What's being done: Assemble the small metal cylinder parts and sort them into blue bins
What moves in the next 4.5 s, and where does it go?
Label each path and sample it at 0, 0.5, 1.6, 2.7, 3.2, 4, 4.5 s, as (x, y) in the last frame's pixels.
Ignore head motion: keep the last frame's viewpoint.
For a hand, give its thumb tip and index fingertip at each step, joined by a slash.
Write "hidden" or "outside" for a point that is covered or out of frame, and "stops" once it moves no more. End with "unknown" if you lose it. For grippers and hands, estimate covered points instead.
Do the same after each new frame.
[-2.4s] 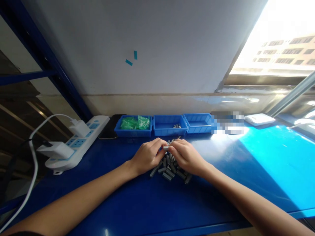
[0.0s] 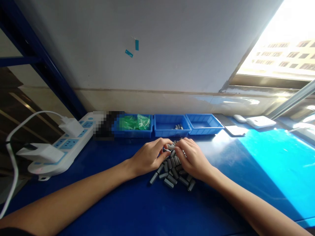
small metal cylinder: (170, 147) (172, 146) (170, 127) stops
left hand: (169, 154)/(172, 146) (172, 156)/(172, 150) (168, 152)/(166, 151) (171, 158)/(170, 151) (171, 158)/(169, 155) (169, 156)/(166, 155) (170, 156)/(168, 151)
right hand: (176, 148)/(177, 155) (177, 147)/(175, 146) (171, 155)/(171, 152) (176, 153)/(177, 158) (173, 157)/(172, 155) stops

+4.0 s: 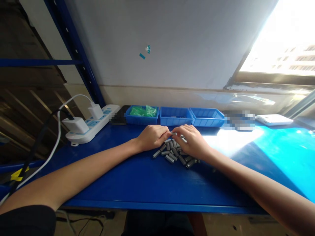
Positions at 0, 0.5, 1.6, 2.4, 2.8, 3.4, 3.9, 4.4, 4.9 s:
small metal cylinder: (172, 134) (172, 133) (171, 133) (171, 132) (173, 135) (173, 134) (190, 117) hidden hidden
right hand: (173, 136)/(172, 135) (173, 136)/(173, 136) (175, 133)/(174, 137) (175, 133)/(176, 139) (173, 137)/(173, 135) (173, 138)/(173, 135) (191, 119)/(191, 118) (189, 122)/(191, 114) (189, 124)/(189, 115)

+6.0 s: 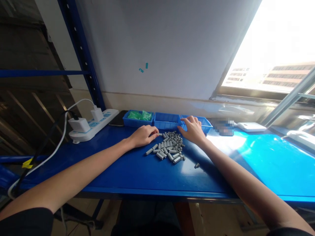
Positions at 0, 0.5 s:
left hand: (159, 135)/(158, 135) (163, 134)/(161, 141)
right hand: (178, 126)/(180, 120) (163, 140)/(165, 138)

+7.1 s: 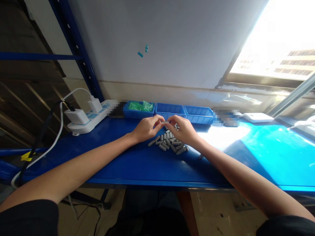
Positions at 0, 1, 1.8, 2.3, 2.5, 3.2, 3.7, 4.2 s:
small metal cylinder: (164, 123) (165, 125) (181, 112) hidden hidden hidden hidden hidden
left hand: (164, 125)/(164, 124) (163, 126)/(164, 126) (160, 132)/(156, 132) (160, 126)/(158, 130) (161, 124)/(160, 131) (162, 125)/(162, 128) (164, 128)/(163, 126) (164, 130)/(165, 124)
right hand: (166, 125)/(167, 124) (166, 126)/(167, 128) (181, 111)/(183, 113) (166, 129)/(165, 122) (164, 130)/(163, 127) (165, 129)/(164, 125) (167, 126)/(167, 130) (166, 126)/(168, 131)

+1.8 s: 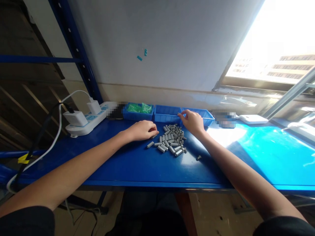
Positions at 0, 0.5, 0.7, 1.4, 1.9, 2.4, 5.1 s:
left hand: (159, 133)/(155, 134) (159, 128)/(157, 131) (160, 126)/(159, 132) (160, 127)/(160, 130) (163, 129)/(162, 127) (163, 131)/(163, 125) (162, 126)/(160, 130)
right hand: (180, 113)/(181, 115) (165, 130)/(163, 124) (163, 132)/(162, 129) (163, 130)/(163, 127) (166, 127)/(166, 131) (165, 127)/(166, 132) (167, 125)/(167, 116)

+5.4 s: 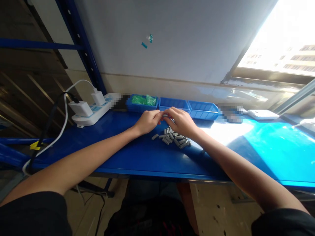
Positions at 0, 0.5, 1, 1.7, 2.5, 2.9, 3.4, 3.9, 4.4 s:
small metal cylinder: (155, 136) (155, 136) (155, 137) (164, 124) (163, 123) (164, 120) (164, 119) (186, 108) hidden
left hand: (164, 113)/(160, 123) (165, 118)/(165, 119) (154, 139)/(152, 133) (163, 121)/(160, 127) (164, 119)/(159, 128) (165, 123)/(165, 118) (164, 120)/(162, 126) (160, 137)/(162, 133) (161, 133)/(158, 132)
right hand: (164, 119)/(162, 117) (167, 120)/(168, 116) (182, 108)/(185, 104) (164, 127)/(163, 123) (165, 126)/(164, 121) (169, 117)/(170, 125) (167, 120)/(166, 119) (188, 107)/(188, 107) (166, 124)/(166, 120)

